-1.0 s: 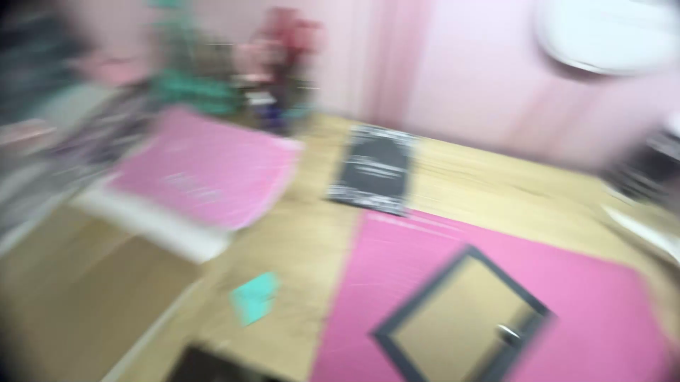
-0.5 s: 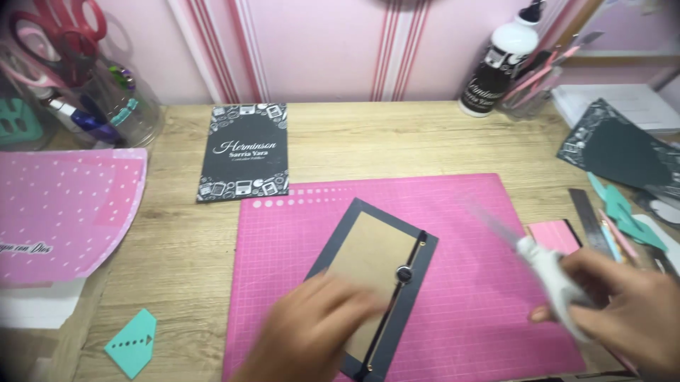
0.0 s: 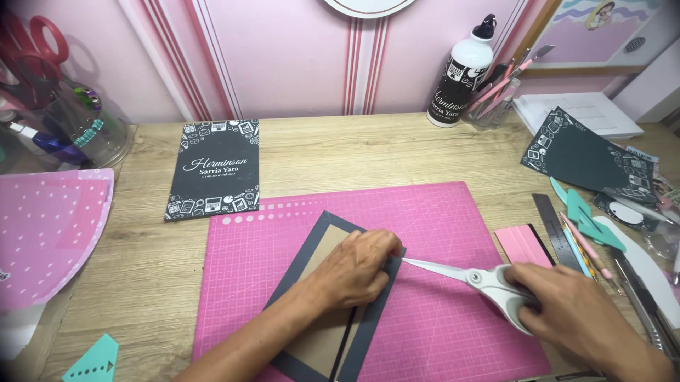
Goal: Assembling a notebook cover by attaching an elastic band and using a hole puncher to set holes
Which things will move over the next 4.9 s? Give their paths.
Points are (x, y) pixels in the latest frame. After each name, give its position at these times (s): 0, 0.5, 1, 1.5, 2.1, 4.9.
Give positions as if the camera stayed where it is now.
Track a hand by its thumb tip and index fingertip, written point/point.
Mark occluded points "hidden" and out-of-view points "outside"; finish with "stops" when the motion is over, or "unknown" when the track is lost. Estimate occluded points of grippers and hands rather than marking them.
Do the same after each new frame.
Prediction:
white-handled scissors: (480, 279) (469, 267) (459, 266) (506, 274) (476, 348) (494, 175)
left hand: (375, 270)/(393, 258) (384, 246)/(389, 252) (379, 243)/(386, 251) (362, 269)/(357, 269) outside outside/(316, 362)
right hand: (523, 310)/(506, 284) (514, 296)/(498, 272) (505, 286)/(499, 275) (539, 313)/(541, 298) (530, 377)/(505, 347) (395, 263)/(387, 228)

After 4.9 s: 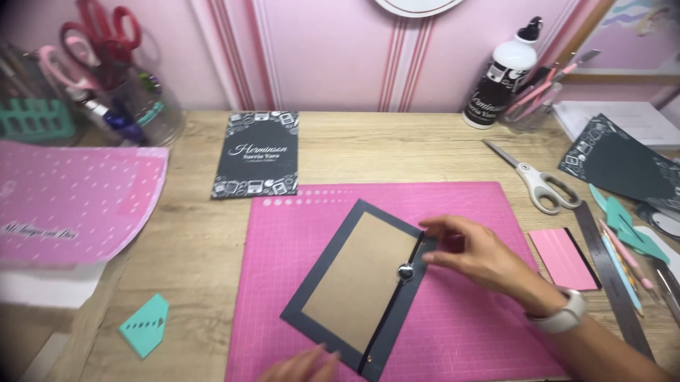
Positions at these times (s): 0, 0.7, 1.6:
dark-bordered cardboard notebook cover: (359, 284) (378, 318) (385, 315)
black elastic band with round charm: (395, 295) (427, 330) (466, 328)
left hand: outside/(344, 347) (350, 358)/(326, 302) (357, 336)/(353, 300)
right hand: (429, 257)/(422, 224) (438, 259)/(428, 232) (507, 252)/(493, 218)

